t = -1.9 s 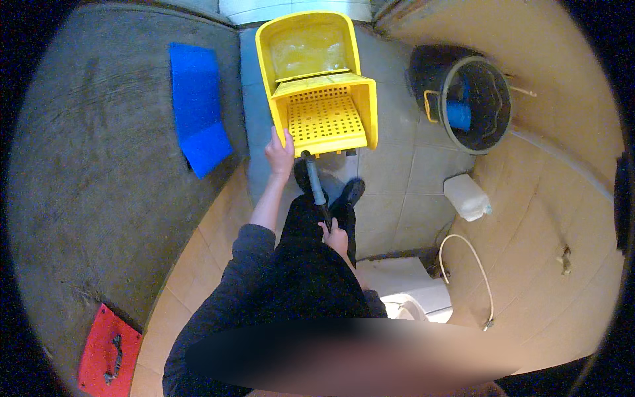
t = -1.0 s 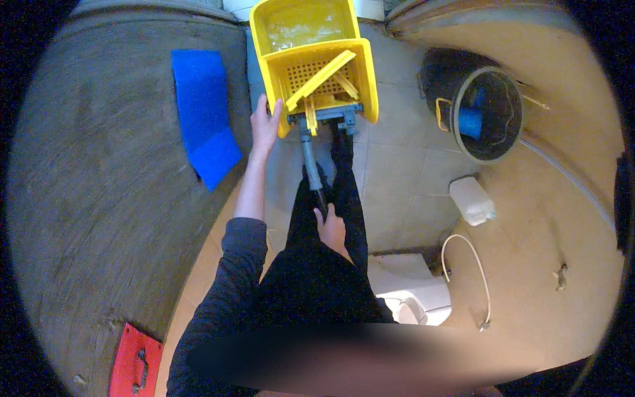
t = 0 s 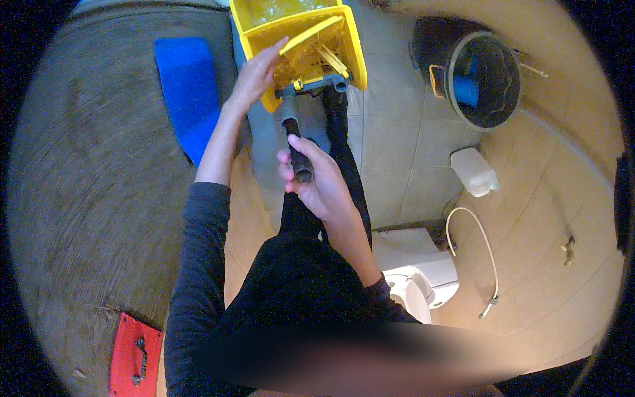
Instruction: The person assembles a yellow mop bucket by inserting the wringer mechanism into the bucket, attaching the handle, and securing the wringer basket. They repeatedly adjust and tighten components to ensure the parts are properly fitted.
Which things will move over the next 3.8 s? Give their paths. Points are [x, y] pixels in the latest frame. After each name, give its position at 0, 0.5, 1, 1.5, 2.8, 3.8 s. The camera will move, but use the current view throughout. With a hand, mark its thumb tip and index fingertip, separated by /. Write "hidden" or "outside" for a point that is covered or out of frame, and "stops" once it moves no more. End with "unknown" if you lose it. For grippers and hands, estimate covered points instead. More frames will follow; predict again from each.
yellow mop wringer basket with lever handle: [306, 55] [308, 59] [309, 60] [313, 51] [308, 59] [323, 64]
yellow perforated wringer press plate: [312, 44] [302, 44] [301, 46] [320, 54] [321, 49] [329, 67]
left hand: [272, 64]/[287, 38] [262, 56]/[280, 32] [265, 70]/[287, 42] [277, 85]/[306, 60] [278, 27]/[292, 5] [280, 60]/[295, 50]
right hand: [297, 137]/[292, 145] [337, 106]/[339, 104] [347, 80]/[352, 73] [362, 67]/[353, 77] [388, 45]/[378, 48] [343, 83]/[343, 85]

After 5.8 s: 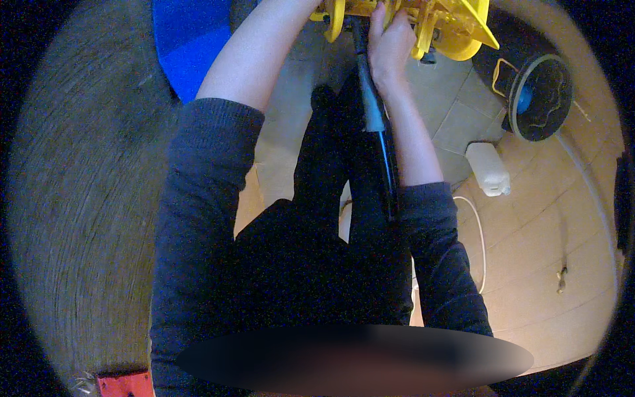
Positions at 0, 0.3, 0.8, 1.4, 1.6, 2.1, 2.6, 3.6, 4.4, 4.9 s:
yellow mop wringer basket with lever handle: [412, 14] [428, 25] [420, 5] [413, 1] [413, 1] [410, 2] [407, 1] outside outside [465, 172]
yellow perforated wringer press plate: [437, 12] [448, 27] [413, 5] outside outside [406, 4] outside outside outside [462, 213]
left hand: outside outside outside outside outside outside outside outside outside [440, 211]/[467, 201]
right hand: [383, 7]/[389, 20] [385, 8]/[392, 19] outside/[378, 8] outside/[371, 4] [363, 5]/[369, 5] [353, 12]/[357, 15] [366, 2]/[366, 21] [370, 53]/[347, 53] [348, 81]/[364, 60] [395, 249]/[407, 227]

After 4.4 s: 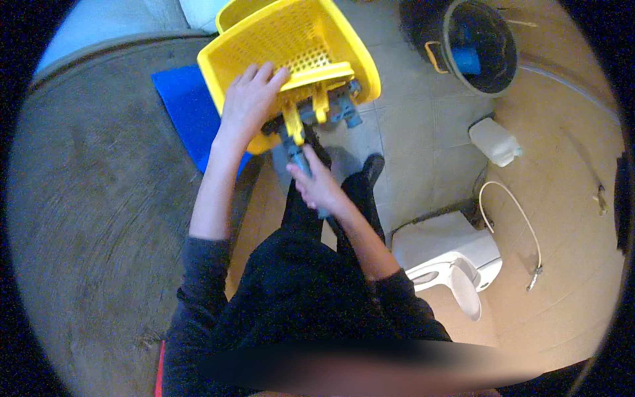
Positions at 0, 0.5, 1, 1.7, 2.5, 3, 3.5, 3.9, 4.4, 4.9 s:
yellow mop wringer basket with lever handle: [290, 66] [413, 178] [409, 114] [410, 110] [408, 108] [407, 113] [403, 114] [405, 120] [402, 116] [398, 108]
yellow perforated wringer press plate: [306, 81] [427, 211] [417, 118] [417, 113] [403, 106] [406, 114] [402, 114] [407, 115] [402, 115] [400, 107]
left hand: [274, 92]/[283, 77] [402, 220]/[417, 201] [405, 124]/[409, 115] [407, 118]/[424, 105] [419, 114]/[424, 108] [423, 123]/[431, 118] [422, 123]/[428, 118] [426, 123]/[430, 119] [432, 119]/[440, 113] [433, 109]/[442, 102]
right hand: [289, 173]/[299, 149] [401, 261]/[407, 240] [425, 160]/[426, 148] [436, 124]/[438, 114] [440, 120]/[438, 111] [441, 119]/[440, 111] [442, 117]/[441, 112] [442, 121]/[440, 125] [443, 117]/[441, 119] [436, 118]/[441, 105]

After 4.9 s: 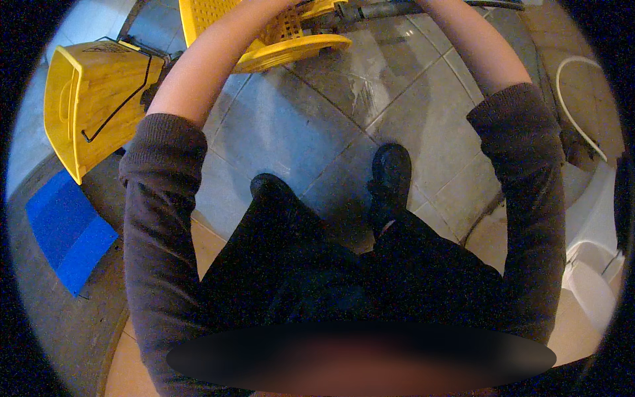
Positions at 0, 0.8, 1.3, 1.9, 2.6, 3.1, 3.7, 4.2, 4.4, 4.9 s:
yellow mop wringer basket with lever handle: [260, 28] [262, 28] [258, 22] [246, 13] [259, 17] [277, 16] [284, 25] [290, 45] [287, 46] [297, 57]
yellow perforated wringer press plate: [268, 24] [268, 22] [266, 20] [269, 2] [274, 10] outside [308, 20] [285, 26] [283, 27] [281, 48]
left hand: outside outside outside [283, 9]/outside outside [280, 13]/outside [267, 37]/[276, 5] [251, 33]/[246, 26] [242, 37]/[249, 22] [255, 30]/[259, 23]
right hand: outside outside outside outside [339, 15]/[332, 20] [343, 52]/[329, 47] [330, 96]/[317, 83] [314, 83]/[328, 63] [305, 70]/[322, 51] [311, 71]/[322, 56]

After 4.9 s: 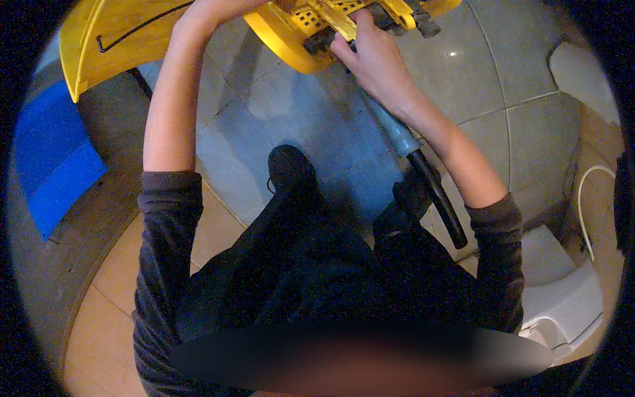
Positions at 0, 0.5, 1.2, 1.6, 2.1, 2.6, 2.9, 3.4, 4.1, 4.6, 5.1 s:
yellow mop wringer basket with lever handle: [322, 18] [334, 36] [348, 38] [352, 33] [350, 21] [381, 28] [393, 26] [392, 40] [354, 9] [314, 22] [283, 26]
yellow perforated wringer press plate: [308, 4] hidden hidden [345, 15] [404, 41] [409, 61] [417, 60] [414, 78] [373, 11] [309, 6] hidden
left hand: outside outside outside outside [327, 60]/[355, 24] [361, 113]/[384, 63] [359, 124]/[390, 77] [323, 100]/[318, 52] [256, 4]/outside outside outside
right hand: [333, 37]/[352, 27] [353, 38]/[372, 25] [370, 38]/[387, 42] [357, 48]/[378, 43] [368, 105]/[384, 67] [399, 130]/[415, 103] [426, 88]/[420, 63] [430, 90]/[426, 68] [370, 7]/[371, 13] outside outside

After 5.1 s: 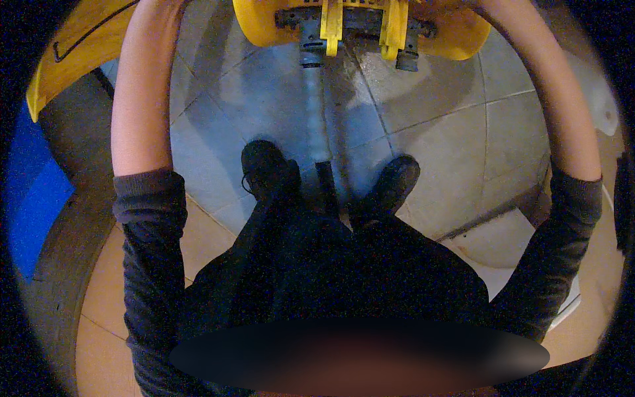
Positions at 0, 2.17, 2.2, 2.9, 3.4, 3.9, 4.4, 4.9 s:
yellow mop wringer basket with lever handle: [357, 12] outside outside [397, 10] outside outside outside outside
yellow perforated wringer press plate: hidden outside outside outside outside [519, 8] hidden [387, 92]
left hand: outside outside outside outside outside [339, 37]/[333, 12] [310, 51]/[312, 24] [282, 46]/outside

